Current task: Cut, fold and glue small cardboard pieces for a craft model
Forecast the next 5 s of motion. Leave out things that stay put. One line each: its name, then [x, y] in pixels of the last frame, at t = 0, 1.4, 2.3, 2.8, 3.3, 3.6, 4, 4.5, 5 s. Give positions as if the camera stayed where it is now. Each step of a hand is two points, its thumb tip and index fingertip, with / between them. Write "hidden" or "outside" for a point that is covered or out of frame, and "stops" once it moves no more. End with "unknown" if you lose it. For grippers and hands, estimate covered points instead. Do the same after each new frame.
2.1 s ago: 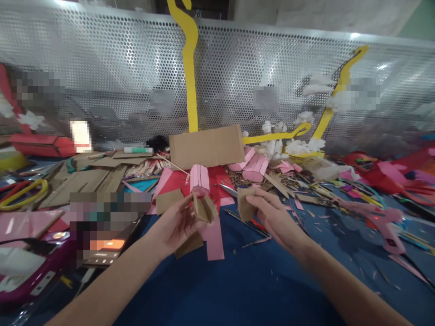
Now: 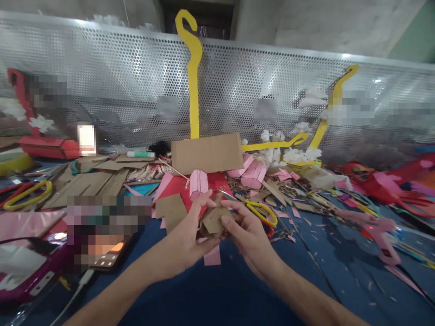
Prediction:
flat tapered cardboard piece: [218, 220] [220, 226] [221, 226] [227, 218] [223, 224] [222, 228] stops
left hand: [222, 238]/[221, 205] [211, 234]/[211, 217] [210, 233]/[217, 211] [208, 231]/[215, 207] [206, 233]/[215, 210] [211, 236]/[219, 214] [209, 238]/[220, 212] [209, 239]/[221, 214] [216, 239]/[220, 215]
right hand: [223, 215]/[222, 204] [223, 224]/[226, 246] [222, 226]/[225, 247] [229, 222]/[222, 223] [229, 219]/[227, 212] [225, 223]/[222, 217] stops

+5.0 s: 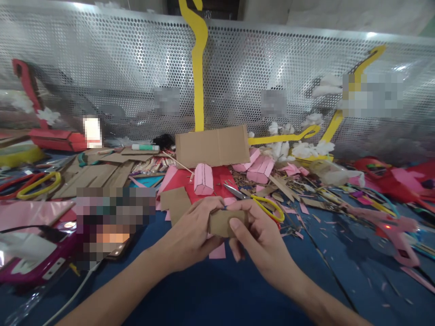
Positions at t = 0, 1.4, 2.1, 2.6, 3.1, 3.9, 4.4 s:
folded brown cardboard shell: hidden [208, 225] [214, 220] stops
left hand: [221, 233]/[225, 209] [224, 245]/[221, 214] [222, 233]/[225, 211] [222, 233]/[223, 207] [223, 232]/[223, 208] [223, 228]/[223, 210] [224, 226]/[225, 213]

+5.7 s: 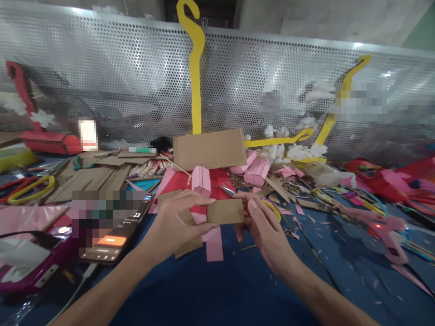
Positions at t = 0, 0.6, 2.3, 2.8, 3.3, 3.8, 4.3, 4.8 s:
folded brown cardboard shell: [209, 212] [206, 200] [210, 221] [220, 210] [221, 212] stops
flat tapered cardboard piece: [226, 212] [253, 225] [254, 245] stops
pink hot glue gun: [381, 226] [381, 226] [266, 187] [271, 214] [270, 223] [270, 224] [269, 225] [272, 224]
left hand: [218, 223]/[215, 204] [205, 196]/[205, 189] [211, 199]/[219, 207] [219, 212]/[223, 194] [223, 222]/[222, 199] [224, 227]/[224, 202] stops
right hand: [248, 201]/[237, 199] [260, 218]/[256, 211] [264, 198]/[264, 215] [262, 227]/[258, 229] [260, 236]/[254, 234] [259, 235]/[251, 232] [260, 238]/[258, 248] [262, 234]/[265, 245]

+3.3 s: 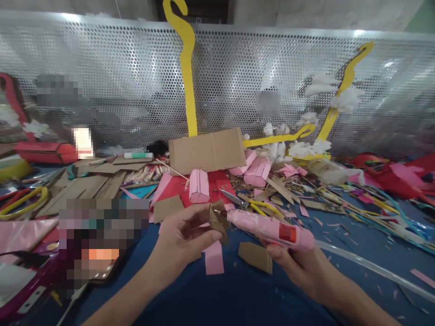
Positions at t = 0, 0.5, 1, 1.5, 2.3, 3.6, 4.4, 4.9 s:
folded brown cardboard shell: [218, 221] [219, 223] [218, 222] [220, 224] [220, 223] [221, 224] [219, 228] [218, 235]
pink hot glue gun: [273, 231] [273, 231] [272, 234] [275, 232] [279, 229] [276, 232] [273, 244] [272, 246]
left hand: [220, 233]/[220, 206] [222, 239]/[222, 210] [222, 238]/[222, 209] [224, 241]/[224, 212] [223, 240]/[221, 213] [224, 241]/[223, 216] [223, 248]/[225, 216] [219, 253]/[223, 217]
right hand: [263, 247]/[256, 244] [262, 246]/[253, 241] [262, 250]/[260, 260] [264, 245]/[269, 257] [264, 244]/[260, 243] [262, 244]/[255, 247] [265, 262]/[269, 270] [268, 266]/[256, 267]

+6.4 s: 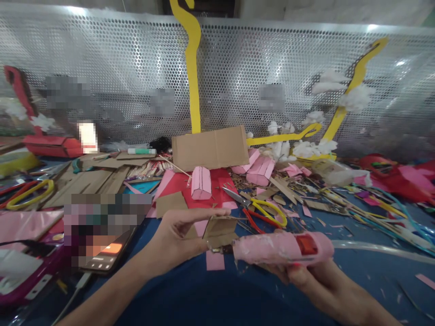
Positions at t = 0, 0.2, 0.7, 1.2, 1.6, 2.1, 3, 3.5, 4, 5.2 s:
folded brown cardboard shell: [220, 233] [220, 233] [222, 232] [223, 231] [222, 231] [215, 214] [215, 210] [216, 210] [213, 207] [207, 204]
flat tapered cardboard piece: [258, 258] [258, 258] [258, 258] [258, 258] [258, 258] [258, 258] [258, 258] [258, 258] [258, 258] [252, 208]
pink hot glue gun: [284, 248] [283, 248] [279, 244] [276, 242] [277, 236] [272, 226] [389, 222] [394, 226] [401, 234] [401, 234]
left hand: [218, 245]/[225, 212] [218, 245]/[224, 213] [220, 247]/[227, 215] [223, 247]/[228, 215] [223, 247]/[228, 216] [213, 228]/[215, 201] [210, 214]/[210, 205] [210, 212]/[212, 199] [209, 210]/[208, 199] [208, 212]/[210, 192]
right hand: [281, 270]/[271, 265] [279, 266]/[268, 262] [274, 263]/[251, 250] [272, 263]/[246, 250] [274, 252]/[273, 270] [271, 239]/[271, 249] [379, 226]/[397, 246] [385, 234]/[400, 248] [408, 278]/[405, 272] [260, 215]/[254, 194]

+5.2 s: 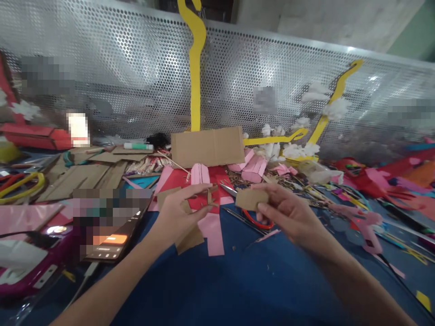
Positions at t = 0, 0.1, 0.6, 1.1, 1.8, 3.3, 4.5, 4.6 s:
folded brown cardboard shell: [210, 197] [212, 199] [220, 210] [221, 212] [222, 215] stops
flat tapered cardboard piece: [252, 199] [249, 187] [244, 207] [243, 209] [238, 214] stops
left hand: [211, 204]/[213, 187] [212, 207]/[215, 189] [217, 217]/[220, 199] [219, 218]/[222, 199] [221, 220]/[224, 202] stops
right hand: [258, 205]/[252, 189] [259, 194]/[254, 180] [257, 203]/[261, 218] [256, 206]/[259, 217] [250, 211]/[255, 223] [249, 208]/[252, 223] [245, 212]/[249, 230] [246, 212]/[248, 229]

